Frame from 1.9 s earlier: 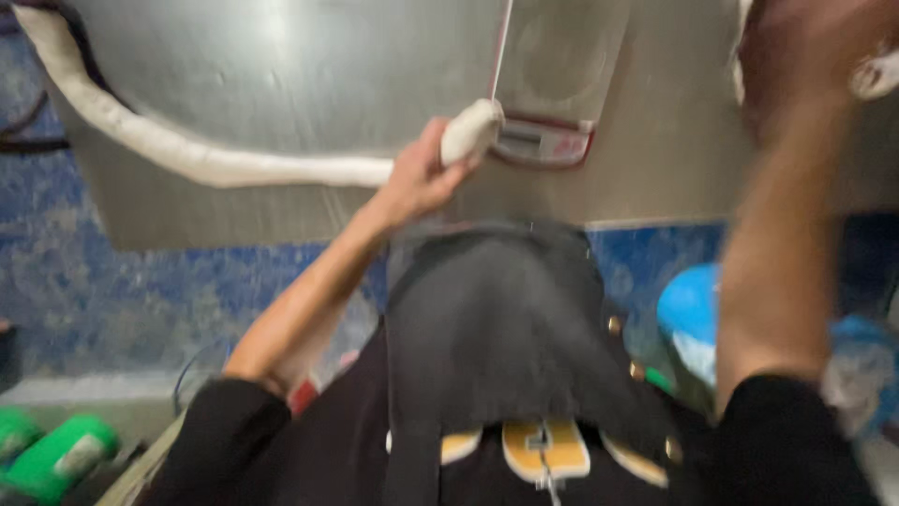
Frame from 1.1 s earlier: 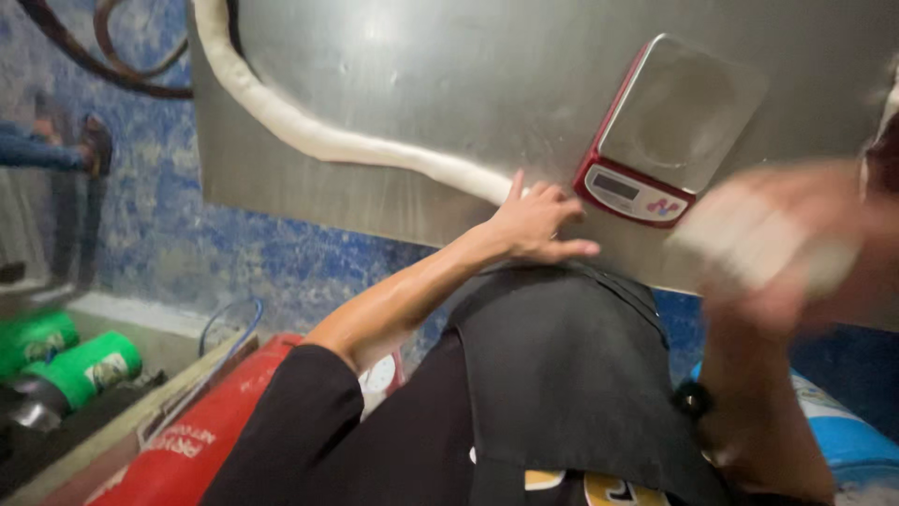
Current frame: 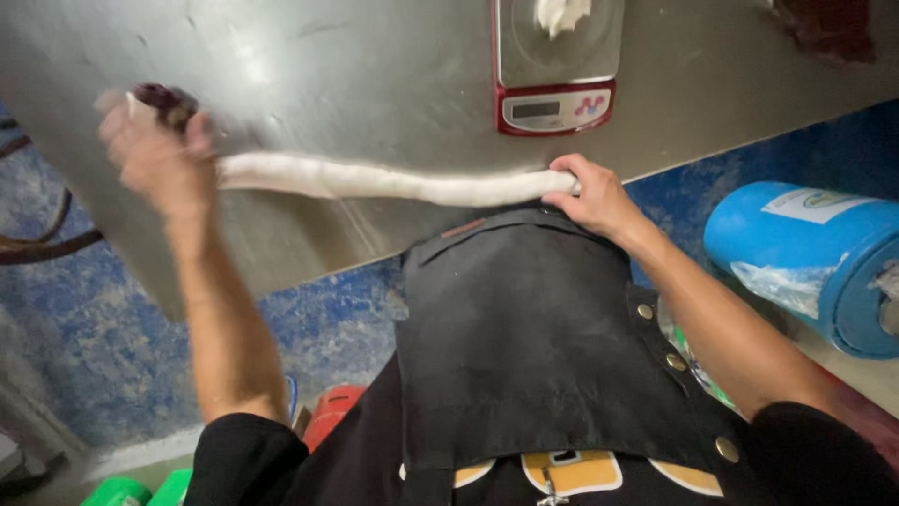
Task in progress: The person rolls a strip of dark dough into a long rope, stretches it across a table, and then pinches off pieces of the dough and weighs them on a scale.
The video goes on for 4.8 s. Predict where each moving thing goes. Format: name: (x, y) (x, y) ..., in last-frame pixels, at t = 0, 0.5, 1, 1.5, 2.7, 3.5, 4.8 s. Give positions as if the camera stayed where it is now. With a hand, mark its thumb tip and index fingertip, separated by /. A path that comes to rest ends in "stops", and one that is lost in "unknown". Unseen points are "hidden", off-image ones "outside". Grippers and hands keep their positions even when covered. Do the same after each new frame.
long white dough rope with dark filling: (344, 180) (325, 178) (324, 188) (310, 183) (300, 191) (336, 186) (314, 168)
white dough piece: (562, 13) (562, 13) (562, 13) (562, 13) (534, 12) hidden hidden
left hand: (196, 110)/(128, 92) (566, 200)/(561, 152) (539, 188)/(535, 168) (526, 181)/(516, 167) (546, 192)/(536, 136) (181, 108)/(172, 89) (517, 201)/(501, 179)
right hand: (541, 202)/(545, 168) (564, 180)/(564, 166) (558, 185)/(548, 172) (547, 92)/(575, 26) (540, 54)/(555, 1) (579, 58)/(571, 50) (525, 184)/(524, 163)

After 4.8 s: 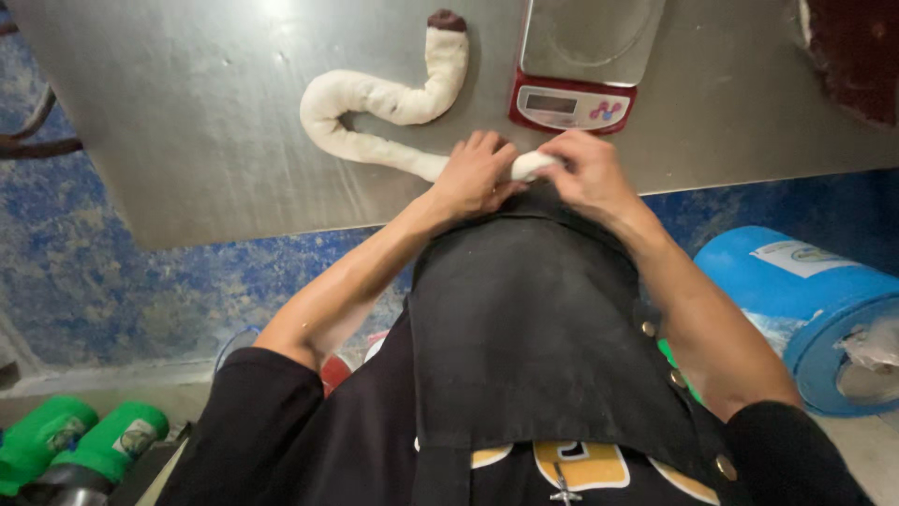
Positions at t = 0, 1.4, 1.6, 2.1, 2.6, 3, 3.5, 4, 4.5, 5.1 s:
left hand: (522, 187)/(511, 162) (496, 96)/(497, 77) (499, 142)/(505, 115) (510, 121)/(493, 102) (484, 101)/(479, 85) (477, 118)/(478, 90) (488, 131)/(484, 120) (475, 108)/(466, 63) (475, 146)/(475, 115) (499, 76)/(491, 18)
right hand: (535, 171)/(537, 150) (553, 100)/(550, 82) (518, 124)/(520, 106) (601, 69)/(597, 52) (590, 50)/(611, 14) (489, 126)/(494, 104) (546, 99)/(542, 92) (554, 72)/(561, 55) (484, 133)/(488, 122) outside

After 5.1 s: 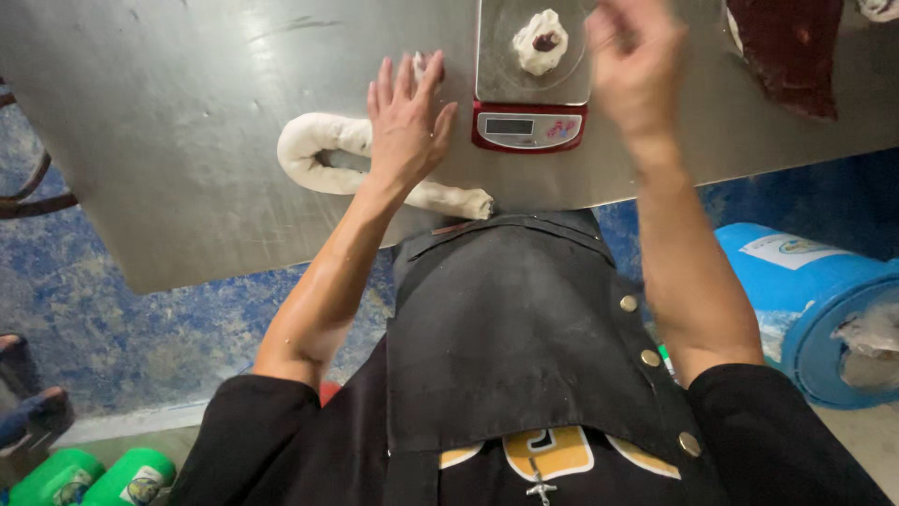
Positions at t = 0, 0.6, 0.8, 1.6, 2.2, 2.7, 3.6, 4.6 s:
long white dough rope with dark filling: (292, 150) (292, 150) (292, 150) (292, 150) (292, 150) (287, 157) (291, 151) (329, 143)
white dough piece with dark center: (541, 42) (565, 40) (567, 35) (543, 67) (596, 81) hidden hidden hidden
left hand: (451, 106)/(436, 56) (548, 40)/(542, 23) (556, 59)/(545, 43) (546, 71)/(543, 51) (500, 88)/(487, 52) (422, 98)/(427, 64) (418, 116)/(425, 86) (495, 188)/(482, 128)
right hand: (593, 16)/(594, 16) (585, 43)/(586, 36) (607, 42)/(598, 38) (568, 52)/(548, 58) (651, 25)/(623, 69) unknown

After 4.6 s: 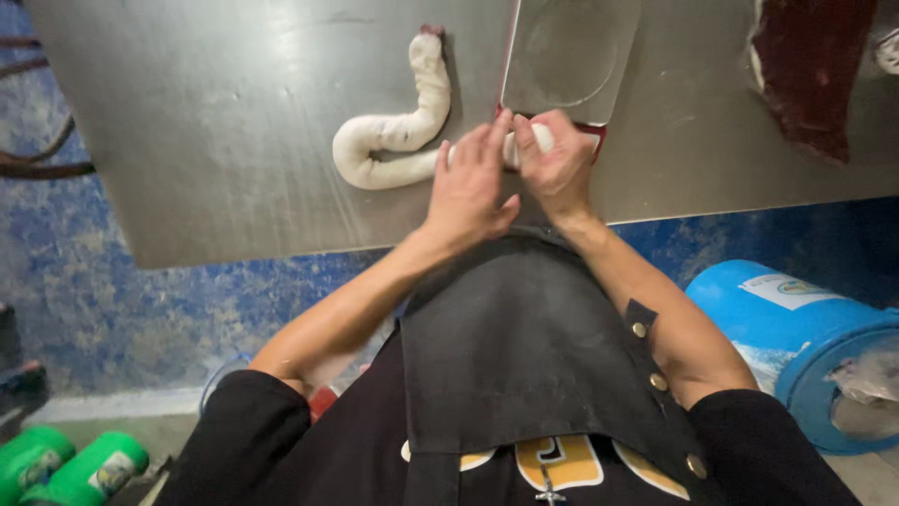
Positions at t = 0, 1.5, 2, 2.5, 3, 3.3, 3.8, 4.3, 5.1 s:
long white dough rope with dark filling: (360, 135) (373, 133) (373, 130) (367, 127) (373, 124) (373, 130) (377, 130) (389, 134) (393, 133)
left hand: (517, 193)/(512, 133) (495, 185)/(492, 149) (507, 201)/(505, 162) (492, 184)/(494, 149) (503, 204)/(500, 185) (499, 194)/(499, 187) (465, 202)/(473, 156) (502, 193)/(498, 178) (508, 174)/(504, 168)
right hand: (512, 130)/(523, 136) (509, 179)/(512, 154) (507, 181)/(508, 176) (522, 109)/(569, 39) (512, 191)/(514, 184) (527, 168)/(525, 167) (528, 65)/outside (792, 60)/(845, 28) (489, 241)/(493, 220)

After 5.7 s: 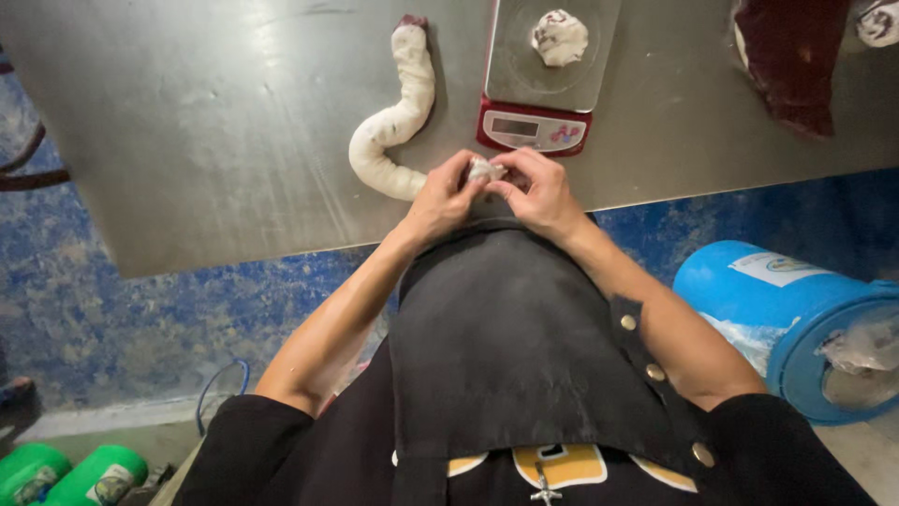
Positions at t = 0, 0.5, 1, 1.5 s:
white dough piece with dark flecks: (559, 38) (559, 38) outside hidden
left hand: (488, 177)/(486, 168) (506, 179)/(501, 166) (466, 205)/(466, 149) (467, 191)/(469, 169)
right hand: (495, 179)/(498, 165) (595, 84)/(594, 63) (591, 4)/outside (826, 71)/(832, 62)

